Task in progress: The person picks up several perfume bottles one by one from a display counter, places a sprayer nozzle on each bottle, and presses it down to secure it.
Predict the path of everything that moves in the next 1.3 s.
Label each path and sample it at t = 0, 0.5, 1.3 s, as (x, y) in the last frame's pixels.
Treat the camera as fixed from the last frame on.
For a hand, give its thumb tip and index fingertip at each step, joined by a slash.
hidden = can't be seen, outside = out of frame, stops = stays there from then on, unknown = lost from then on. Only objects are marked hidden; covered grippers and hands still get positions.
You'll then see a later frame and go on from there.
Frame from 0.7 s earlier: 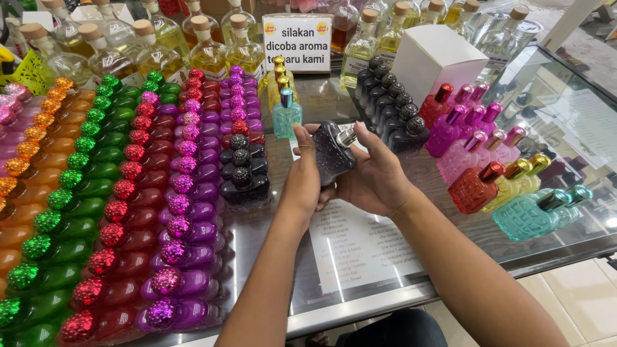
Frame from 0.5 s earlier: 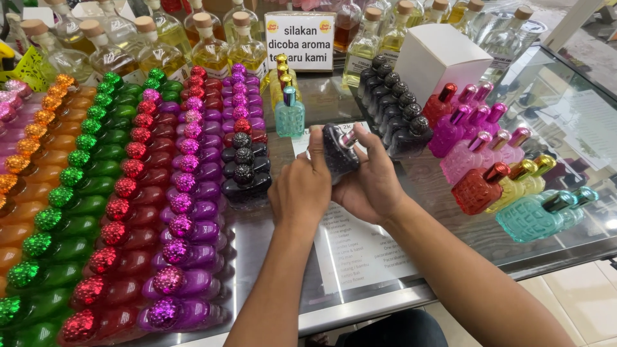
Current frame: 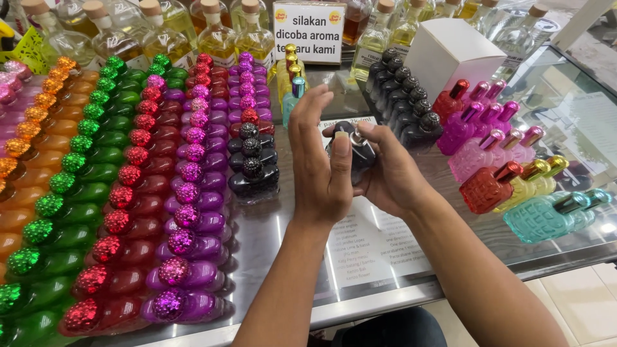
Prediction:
black perfume bottle with silver sprayer: (358, 154) (350, 152) (329, 134)
left hand: (340, 136)/(327, 92) (329, 138)/(325, 82) (357, 137)/(310, 95)
right hand: (368, 121)/(330, 141) (354, 129)/(326, 147) (354, 166)/(351, 144)

